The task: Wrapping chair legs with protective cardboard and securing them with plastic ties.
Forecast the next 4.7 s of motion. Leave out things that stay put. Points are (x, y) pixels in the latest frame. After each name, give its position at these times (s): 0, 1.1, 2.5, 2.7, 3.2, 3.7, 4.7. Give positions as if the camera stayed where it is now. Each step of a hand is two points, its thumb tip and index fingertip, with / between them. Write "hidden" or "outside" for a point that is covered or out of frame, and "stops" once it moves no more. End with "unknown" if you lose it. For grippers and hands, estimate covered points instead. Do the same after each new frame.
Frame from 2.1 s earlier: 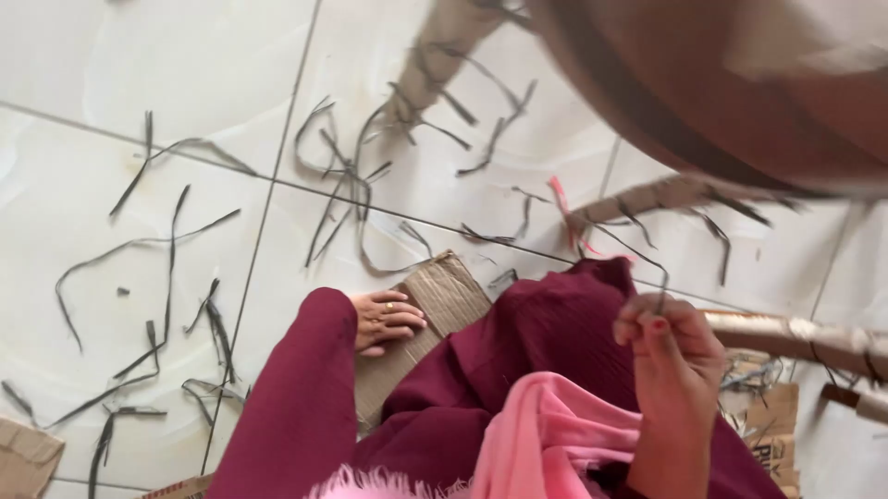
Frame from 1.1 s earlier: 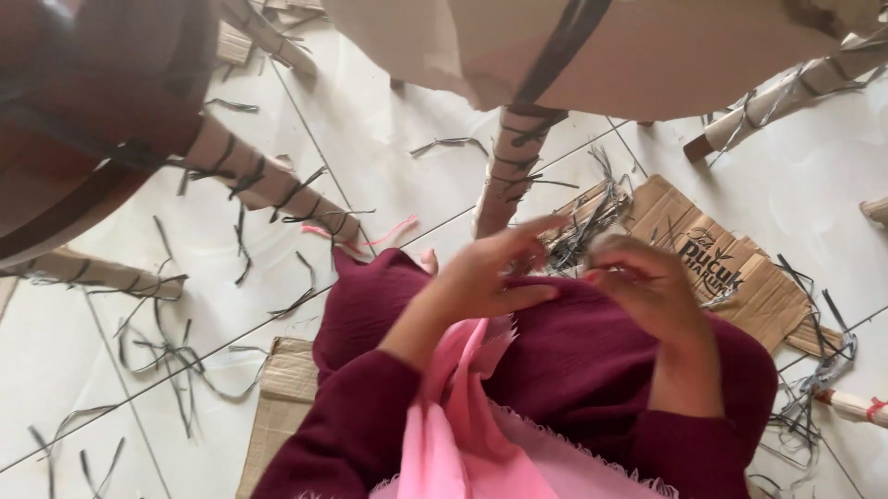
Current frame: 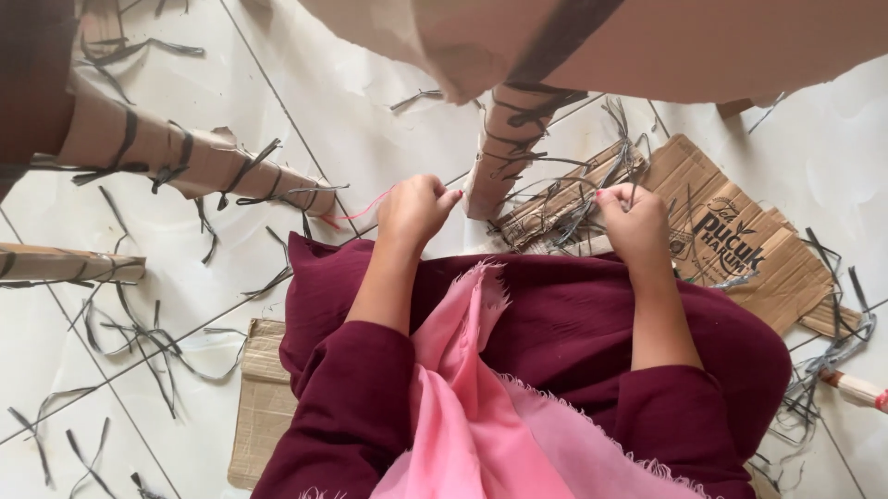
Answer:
grey plastic tie: (534, 177) (522, 150) (523, 181) (523, 187) (517, 189) (516, 194) (511, 197)
left hand: (454, 198)/(443, 204) (476, 155)/(483, 148) (510, 190)/(524, 192) (509, 189)/(525, 191) (503, 181)/(510, 173) (505, 206)/(514, 188) (505, 205)/(502, 169)
right hand: (599, 199)/(597, 203) (541, 162)/(541, 163) (524, 194)/(536, 179) (514, 199)/(523, 185) (526, 200)/(530, 198) (518, 200)/(527, 190) (508, 215)/(528, 194)

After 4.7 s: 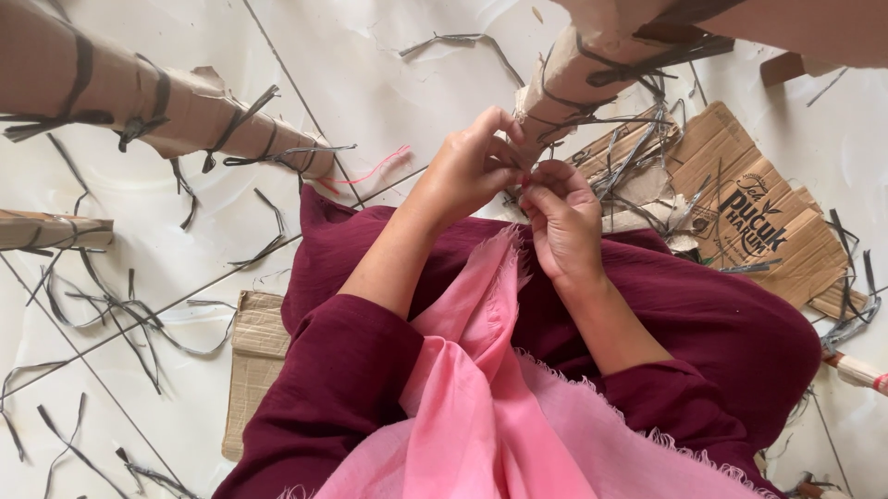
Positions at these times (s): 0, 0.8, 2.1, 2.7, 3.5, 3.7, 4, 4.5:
grey plastic tie: (529, 169) (526, 170) (536, 149) (545, 142) (554, 153) stops
left hand: (523, 179)/(521, 137) (514, 181)/(518, 142) (525, 163)/(534, 163) (537, 182)/(544, 182) (556, 163)/(559, 162) (551, 165)/(549, 165) (548, 165)/(548, 165) (540, 171)/(541, 170)
right hand: (523, 188)/(546, 166) (527, 180)/(540, 163) (568, 140)/(558, 155) (559, 142)/(558, 149) (578, 164)/(576, 152) (581, 164)/(579, 139) (557, 162)/(552, 152) (553, 161)/(552, 162)

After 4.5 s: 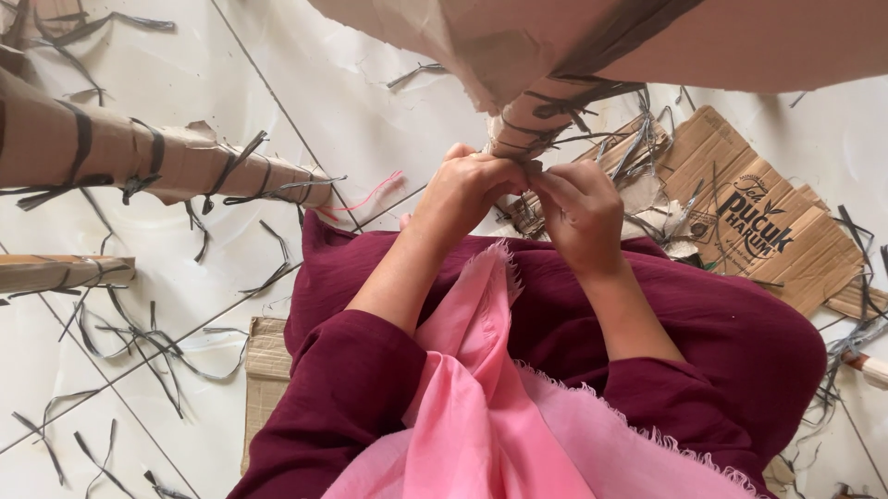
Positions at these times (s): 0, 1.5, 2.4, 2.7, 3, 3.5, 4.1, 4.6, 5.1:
left hand: (519, 187)/(520, 187) (496, 215)/(502, 183) (507, 179)/(479, 124) (485, 165)/(456, 116) (481, 164)/(449, 131) (464, 278)/(467, 280) (504, 308)/(501, 293) (510, 289)/(525, 270) (505, 283)/(525, 279)
right hand: (530, 178)/(529, 179) (517, 174)/(520, 174) (513, 181)/(519, 169) (540, 165)/(544, 157) (597, 159)/(602, 139) (549, 196)/(557, 197) (634, 251)/(628, 240) (581, 237)/(580, 221) (586, 231)/(588, 213)

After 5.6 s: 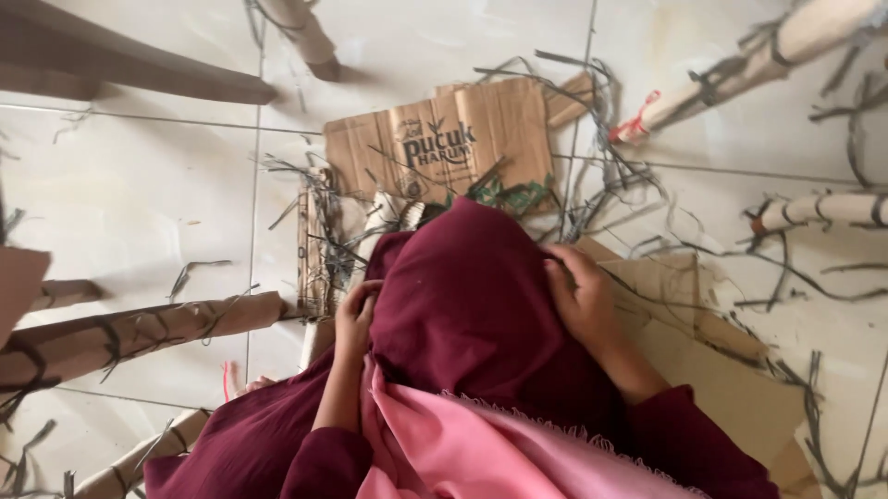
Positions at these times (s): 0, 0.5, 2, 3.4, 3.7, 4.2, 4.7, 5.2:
bundle of grey plastic ties: hidden hidden (429, 193) (355, 206) (346, 205) (292, 221) stops
dark-handled scissors: hidden hidden (433, 188) (365, 181) (372, 182) (315, 213) stops
left hand: (371, 300)/(384, 284) (350, 300)/(359, 292) (302, 350)/(304, 337) (313, 332)/(312, 310) (309, 334)/(308, 313) (300, 335)/(301, 312) (291, 335)/(290, 312) (276, 341)/(277, 315)
right hand: (548, 266)/(543, 249) (567, 259)/(591, 230) (445, 198)/(449, 194) (391, 181)/(406, 186) (381, 189)/(397, 159) (327, 166)/(312, 110) (365, 176)/(349, 143) (338, 136)/(347, 142)

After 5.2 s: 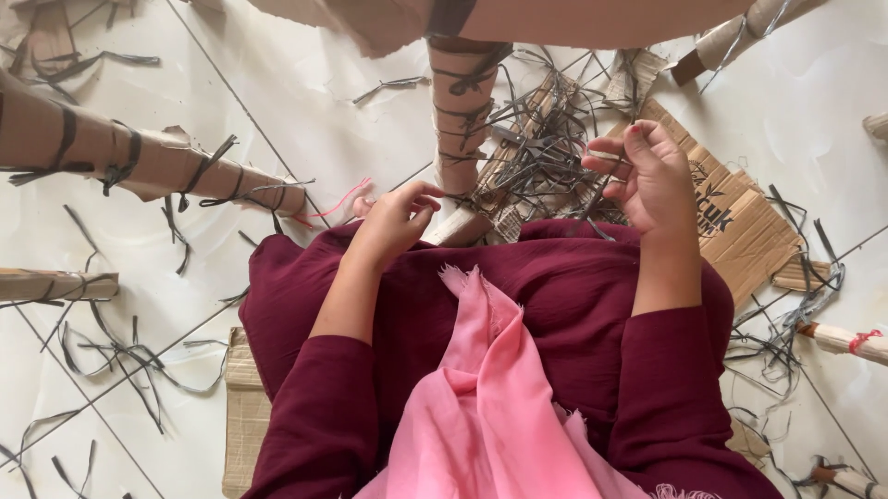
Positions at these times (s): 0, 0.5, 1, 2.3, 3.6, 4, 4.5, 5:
grey plastic tie: hidden hidden (542, 165) (594, 91) (487, 138) (454, 148) (468, 190) (471, 188)
left hand: (427, 213)/(443, 194) (430, 221)/(442, 204) (442, 225)/(454, 206) (451, 201)/(440, 141) (432, 151)/(443, 136) (424, 178)/(428, 176) (457, 196)/(464, 191) (465, 198)/(474, 199)
right hand: (643, 124)/(637, 132) (557, 171)/(555, 164) (544, 175)/(540, 178) (619, 97)/(609, 97) (503, 150)/(497, 157) (487, 154)/(485, 156) (492, 194)/(482, 193) (471, 193)/(465, 182)

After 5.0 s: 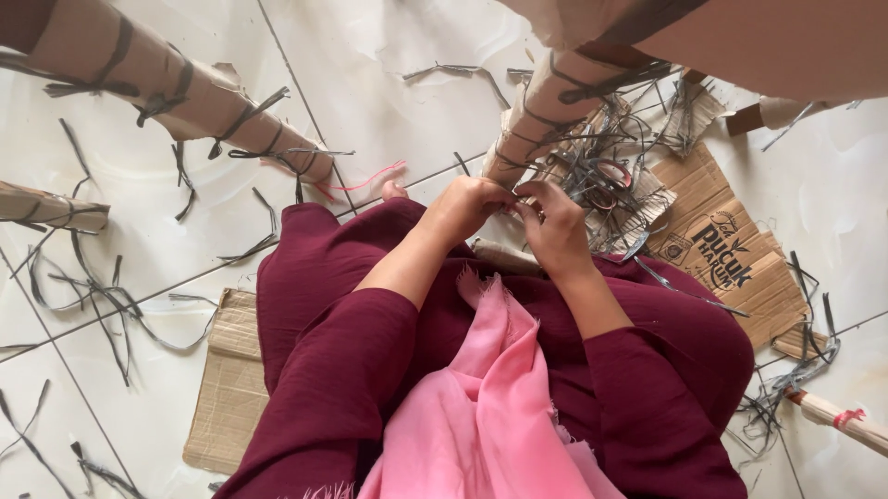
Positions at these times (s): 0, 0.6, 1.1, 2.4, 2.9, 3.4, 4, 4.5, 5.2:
grey plastic tie: (515, 198) (507, 202) (491, 185) (528, 179) (522, 188) (519, 178) (506, 172) stops
left hand: (503, 207)/(512, 210) (503, 212)/(508, 203) (480, 190)/(484, 197) (524, 199)/(514, 203) (523, 196)/(526, 191) (518, 191)/(518, 194) (508, 173)/(504, 172) (503, 212)/(501, 164) (505, 187)/(487, 152)
right hand: (515, 204)/(514, 191) (513, 198)/(504, 192) (506, 186)/(497, 191) (542, 186)/(538, 202) (539, 207)/(532, 215) (530, 186)/(522, 179) (523, 190)/(512, 185) (513, 174)/(516, 180) (514, 180)/(515, 183)

